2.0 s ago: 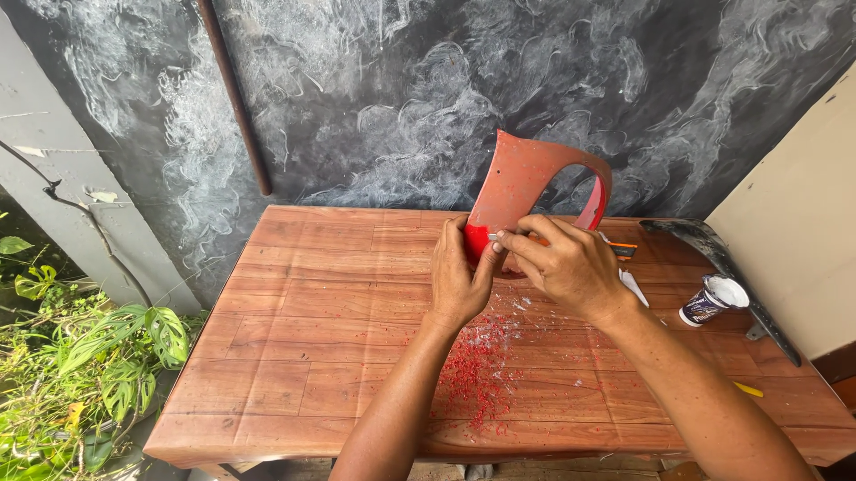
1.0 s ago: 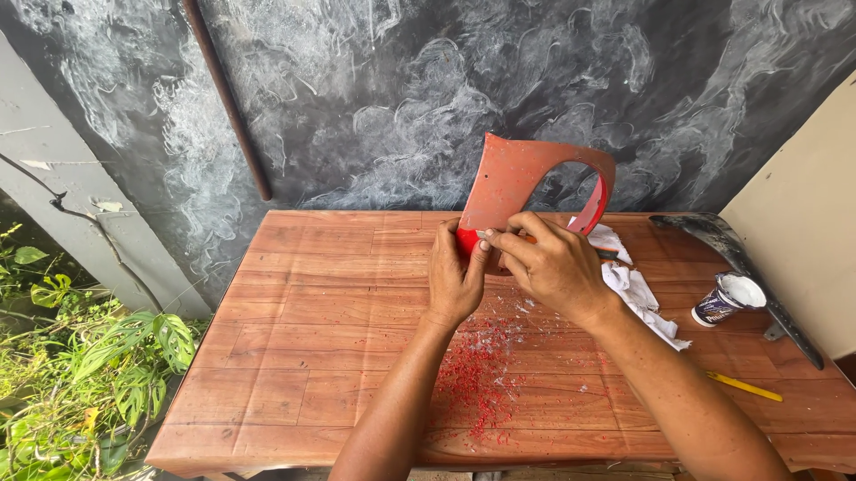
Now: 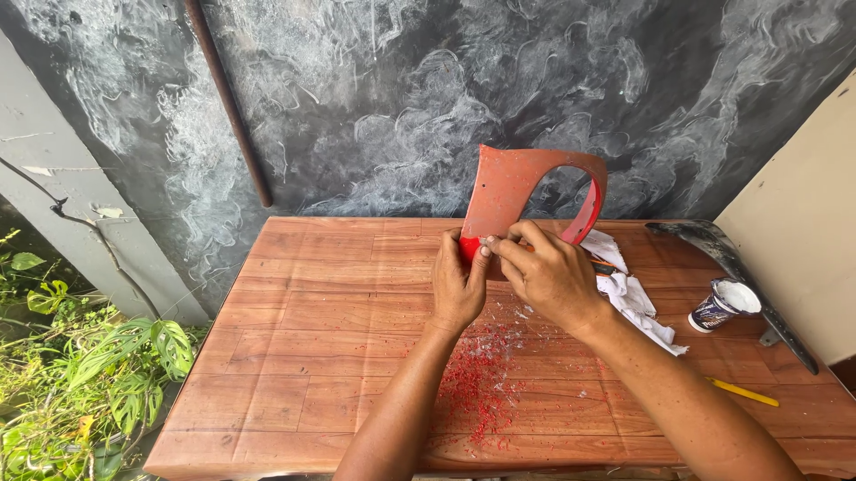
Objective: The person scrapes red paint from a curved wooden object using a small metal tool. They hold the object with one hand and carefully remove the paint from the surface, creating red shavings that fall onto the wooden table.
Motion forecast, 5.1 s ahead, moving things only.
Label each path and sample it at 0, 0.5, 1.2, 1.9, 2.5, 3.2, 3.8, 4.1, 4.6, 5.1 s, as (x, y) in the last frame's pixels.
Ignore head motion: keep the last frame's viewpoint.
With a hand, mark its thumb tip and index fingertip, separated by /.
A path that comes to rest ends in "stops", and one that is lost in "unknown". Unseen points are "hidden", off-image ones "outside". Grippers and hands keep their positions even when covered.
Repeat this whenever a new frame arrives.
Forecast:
orange utility knife: (548, 255) (558, 235) (547, 256) (559, 239) (559, 244) (558, 249) (553, 257) stops
left hand: (485, 247)/(471, 236) (496, 255)/(474, 235) (483, 250)/(474, 241) (496, 259)/(470, 233) (498, 263)/(471, 233) (499, 262)/(468, 232) (495, 261)/(470, 234) stops

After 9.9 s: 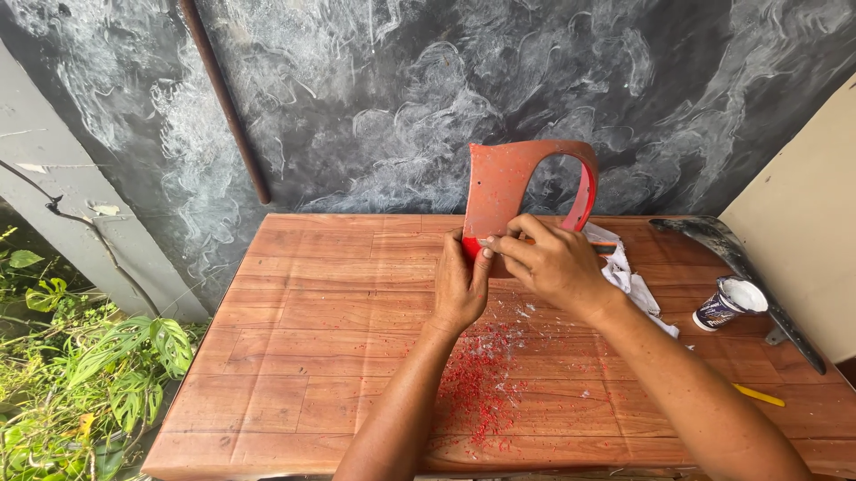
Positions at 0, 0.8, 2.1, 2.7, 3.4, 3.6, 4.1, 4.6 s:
orange utility knife: (546, 244) (549, 238) (549, 238) (556, 227) (548, 237) (543, 237) (557, 241) (554, 242)

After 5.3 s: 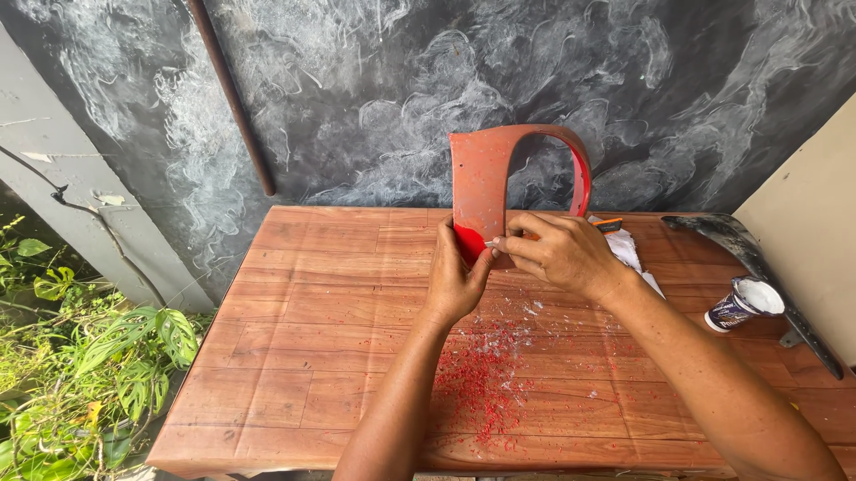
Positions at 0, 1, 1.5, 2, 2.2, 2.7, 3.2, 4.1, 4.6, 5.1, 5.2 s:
orange utility knife: (554, 235) (547, 229) (535, 241) (548, 223) (547, 224) (538, 239) (549, 222) (541, 229) (542, 220) (534, 235) (533, 238)
left hand: (495, 251)/(466, 218) (489, 248)/(460, 218) (480, 243)/(460, 220) (492, 251)/(463, 220) (487, 248)/(462, 222) (480, 243)/(463, 224) (493, 250)/(466, 222) (483, 247)/(464, 226) (485, 246)/(467, 222) (478, 240)/(466, 223) (475, 238)/(466, 223)
right hand: (509, 246)/(519, 251) (504, 245)/(514, 247) (493, 242)/(493, 246) (504, 251)/(514, 247) (501, 245)/(513, 247) (495, 242)/(500, 249) (504, 246)/(516, 246) (500, 243)/(500, 245) (500, 241)/(510, 244) (490, 241)/(498, 244) (488, 241)/(494, 245)

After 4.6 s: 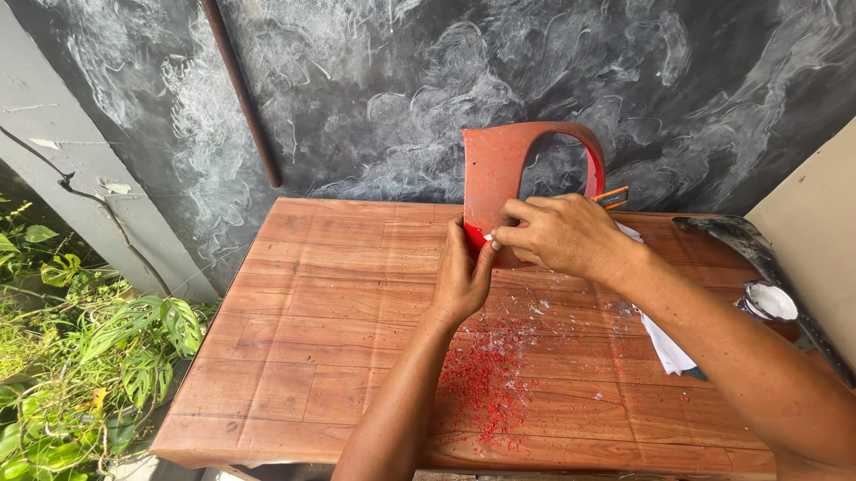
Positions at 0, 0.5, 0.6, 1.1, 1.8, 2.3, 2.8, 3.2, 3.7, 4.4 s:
curved red panel with oval opening: (504, 174) (500, 173) (501, 172) (514, 172) (516, 172) (511, 173) (514, 171) (518, 172) (525, 173) (527, 175)
orange utility knife: (556, 218) (547, 233) (546, 235) (563, 216) (563, 214) (556, 228) (557, 229) (570, 224) (567, 220) (561, 245)
left hand: (496, 242)/(479, 218) (490, 235)/(479, 218) (487, 234)/(478, 219) (496, 236)/(482, 214) (497, 238)/(479, 209) (490, 234)/(485, 212) (494, 237)/(485, 212) (504, 240)/(491, 214) (504, 242)/(494, 218) (500, 239)/(499, 225)

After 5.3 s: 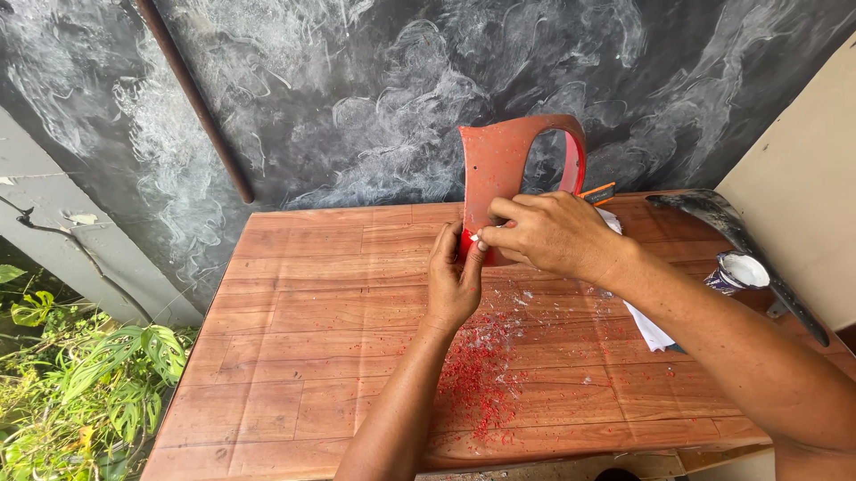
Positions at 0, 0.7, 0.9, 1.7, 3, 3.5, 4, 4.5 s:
curved red panel with oval opening: (506, 167) (498, 169) (507, 170) (504, 169) (455, 222) (455, 215) (498, 173) (482, 190)
orange utility knife: (543, 215) (535, 232) (544, 217) (541, 222) (528, 252) (515, 247) (528, 253) (534, 254)
left hand: (483, 239)/(478, 222) (478, 235)/(477, 224) (486, 240)/(481, 226) (479, 237)/(481, 226) (430, 242)/(428, 230) (440, 239)/(439, 219) (496, 253)/(483, 212) (501, 259)/(508, 220)
right hand: (499, 235)/(509, 240) (492, 238)/(495, 244) (498, 239)/(507, 240) (490, 239)/(502, 238) (491, 242)/(485, 231) (491, 243)/(487, 221) (515, 242)/(522, 224) (540, 245)/(532, 238)

